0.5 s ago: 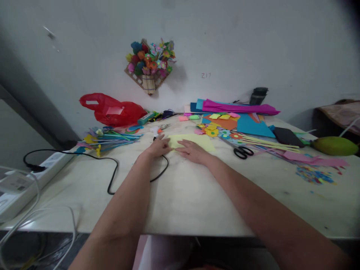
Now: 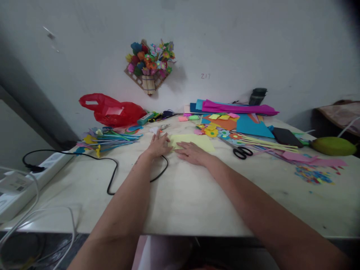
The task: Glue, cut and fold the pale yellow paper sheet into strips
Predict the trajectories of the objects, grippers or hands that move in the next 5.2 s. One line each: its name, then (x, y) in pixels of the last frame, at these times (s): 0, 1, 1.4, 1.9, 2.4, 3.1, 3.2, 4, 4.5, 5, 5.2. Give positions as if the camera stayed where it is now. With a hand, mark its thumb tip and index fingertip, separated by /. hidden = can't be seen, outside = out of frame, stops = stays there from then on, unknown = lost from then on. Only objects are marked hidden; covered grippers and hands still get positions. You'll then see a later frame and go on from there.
left hand: (172, 148)/(170, 139) (170, 149)/(167, 138) (169, 148)/(167, 138) (170, 148)/(167, 139) (168, 148)/(166, 137) (183, 147)/(183, 141) (183, 148)/(182, 140) (185, 149)/(186, 149) (182, 149)/(185, 147) stops
right hand: (178, 156)/(174, 151) (176, 157)/(172, 151) (173, 158)/(170, 151) (173, 158)/(170, 150) (189, 152)/(186, 149) (189, 150)/(189, 150) (190, 150)/(190, 149) (191, 150)/(192, 146) (189, 150)/(192, 145) (186, 151)/(192, 142) (186, 151)/(191, 135)

